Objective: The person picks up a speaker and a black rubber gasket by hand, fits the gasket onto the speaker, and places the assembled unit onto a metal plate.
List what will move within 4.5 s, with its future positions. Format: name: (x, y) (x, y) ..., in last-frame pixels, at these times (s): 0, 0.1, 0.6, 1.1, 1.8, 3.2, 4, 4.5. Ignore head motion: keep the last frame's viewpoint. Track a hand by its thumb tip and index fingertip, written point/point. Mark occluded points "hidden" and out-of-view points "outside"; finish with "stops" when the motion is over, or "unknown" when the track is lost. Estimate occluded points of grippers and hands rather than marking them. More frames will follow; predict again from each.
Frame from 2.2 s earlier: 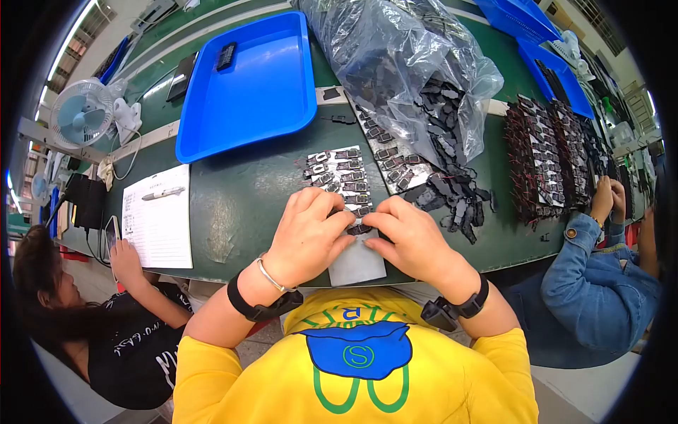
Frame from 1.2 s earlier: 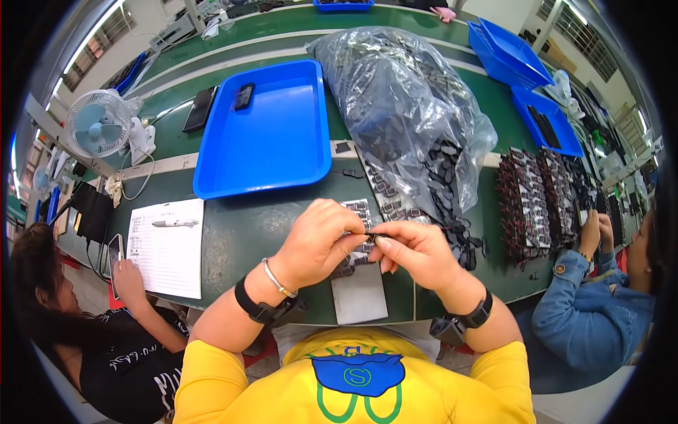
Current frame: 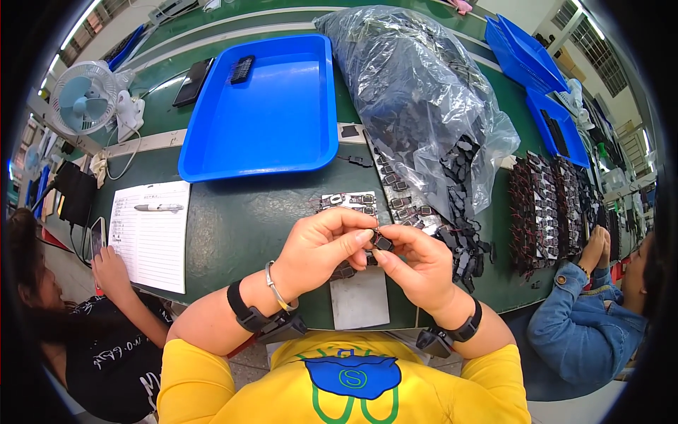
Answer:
small black speaker with wires: (380, 242) (382, 242) (383, 243) (381, 247) (378, 243) (383, 245) (381, 246) (385, 255)
left hand: (362, 234)/(373, 224) (364, 233)/(374, 225) (367, 234)/(379, 225) (367, 242)/(371, 232) (356, 226)/(358, 225) (354, 235)/(367, 237) (352, 232)/(363, 236) (359, 239)/(369, 243)
right hand: (380, 258)/(382, 229) (380, 258)/(383, 230) (381, 253)/(384, 236) (382, 253)/(384, 237) (384, 251)/(388, 236) (387, 259)/(387, 229) (456, 251)/(460, 241) (452, 239)/(454, 232)

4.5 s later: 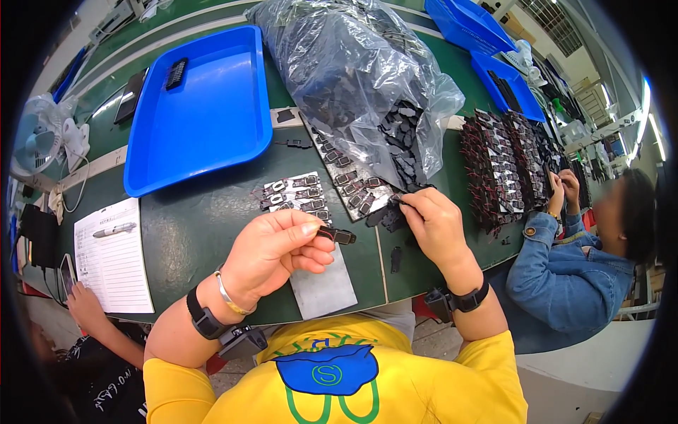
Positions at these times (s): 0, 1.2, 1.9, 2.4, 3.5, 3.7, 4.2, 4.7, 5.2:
small black speaker with wires: (337, 234) (335, 225) (338, 225) (340, 239) (343, 247) (344, 247) (343, 242) (345, 244) (347, 247)
black rubber gasket: (396, 259) (365, 254) (380, 237) (343, 241) (346, 246) stops
left hand: (307, 222)/(318, 226) (310, 216)/(321, 220) (312, 216)/(323, 220) (323, 228)/(333, 232) (328, 239)/(340, 240) (329, 239)/(340, 240) (324, 235)/(336, 235) (330, 237)/(339, 236) (333, 249)/(341, 243)
right hand: (408, 207)/(409, 200) (374, 263)/(370, 248) (386, 246)/(384, 229) (359, 246)/(353, 235) (364, 252)/(357, 238) stops

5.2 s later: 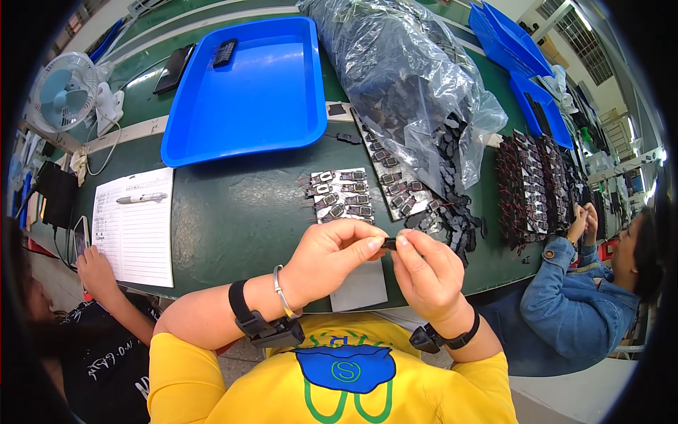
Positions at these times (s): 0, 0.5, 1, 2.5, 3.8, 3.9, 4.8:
small black speaker with wires: (389, 244) (380, 248) (384, 257) (381, 254) (380, 238) (381, 238) (385, 248)
left hand: (375, 244)/(382, 240) (370, 261)/(374, 247) (370, 265)/(375, 253) (369, 259)/(374, 246) (359, 224)/(364, 221) (358, 226)/(363, 224) (363, 238)/(368, 236)
right hand: (403, 250)/(403, 239) (399, 257)/(400, 244) (388, 271)/(393, 248) (383, 265)/(389, 253) (383, 249)/(387, 237) (385, 254)/(384, 241) (390, 258)/(392, 247)

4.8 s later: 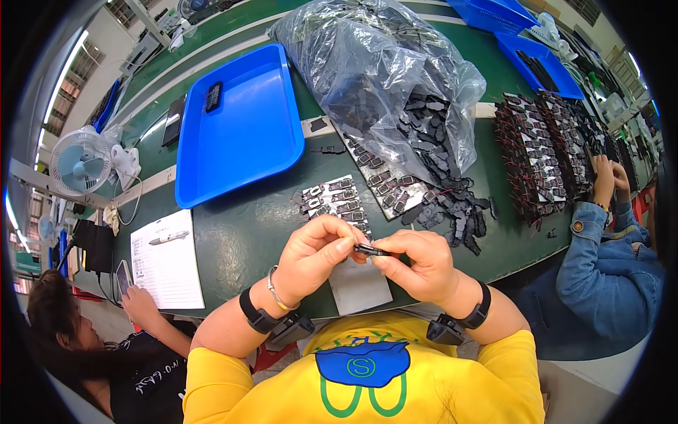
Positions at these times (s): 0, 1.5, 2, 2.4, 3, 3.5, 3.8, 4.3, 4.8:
small black speaker with wires: (371, 250) (347, 235) (358, 227) stops
black rubber gasket: (371, 248) (347, 235) (355, 225) (355, 226) (340, 227) (327, 229) stops
left hand: (345, 244)/(352, 241) (337, 217)/(343, 222) (351, 235)/(353, 215) (350, 239)/(354, 219) (334, 225)/(332, 206) (350, 238)/(355, 217) (355, 237)/(358, 215) (351, 235)/(356, 210) (350, 233)/(355, 208)
right hand: (379, 259)/(378, 248) (365, 232)/(353, 220) (371, 220)/(364, 213) (369, 228)/(364, 215) (374, 218)/(365, 207) (371, 227)/(362, 216) (370, 232)/(364, 218) (374, 243)/(375, 224) (372, 243)/(373, 228)

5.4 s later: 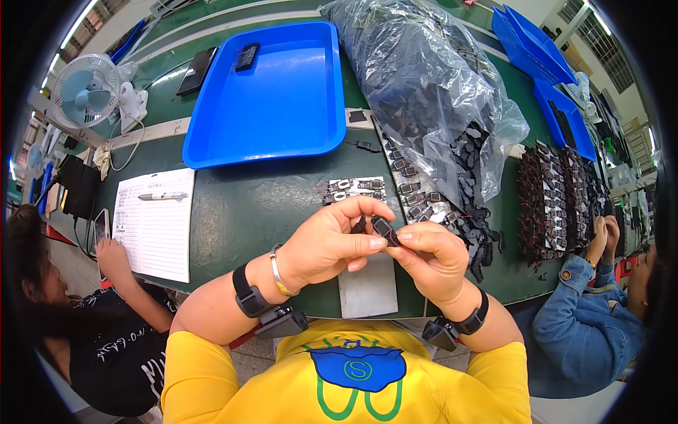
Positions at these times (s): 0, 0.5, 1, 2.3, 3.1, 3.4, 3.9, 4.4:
small black speaker with wires: (385, 228) (384, 228) (384, 228) (383, 227) (393, 229) (395, 230) (396, 242) (381, 257)
left hand: (380, 242)/(391, 216) (381, 239)/(390, 214) (382, 240)/(391, 215) (380, 238)/(392, 219) (378, 227)/(383, 222) (382, 233)/(384, 226) (386, 248)/(388, 230) (381, 239)/(388, 234)
right hand: (392, 250)/(403, 241) (388, 251)/(401, 242) (390, 251)/(403, 242) (393, 249)/(402, 238) (404, 234)/(397, 215) (410, 228)/(398, 215) (412, 231)/(393, 223) (390, 239)/(369, 247)

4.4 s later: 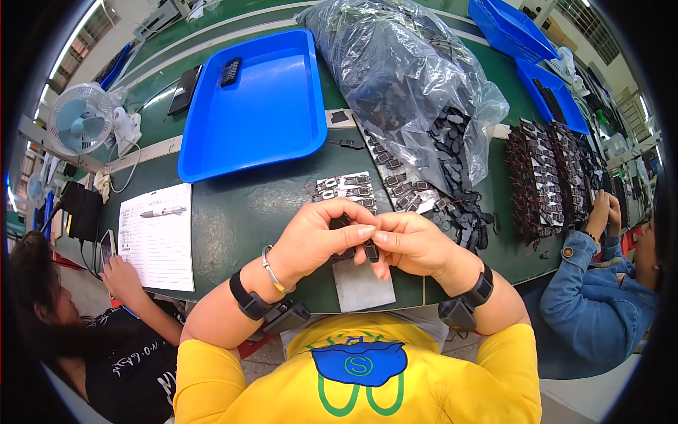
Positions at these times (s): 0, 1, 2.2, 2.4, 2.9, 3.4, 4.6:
small black speaker with wires: (371, 249) (373, 234) (370, 225) (371, 223) (372, 218) stops
left hand: (369, 231)/(376, 226) (361, 229)/(362, 221) (365, 221)/(369, 213) (366, 220)/(366, 217) (365, 214)/(364, 212) (357, 212)/(364, 209) (343, 201)/(352, 207)
right hand: (378, 230)/(359, 240) (377, 237)/(360, 223) (378, 231)/(372, 218) (375, 233)/(373, 212) (377, 229)/(380, 202) stops

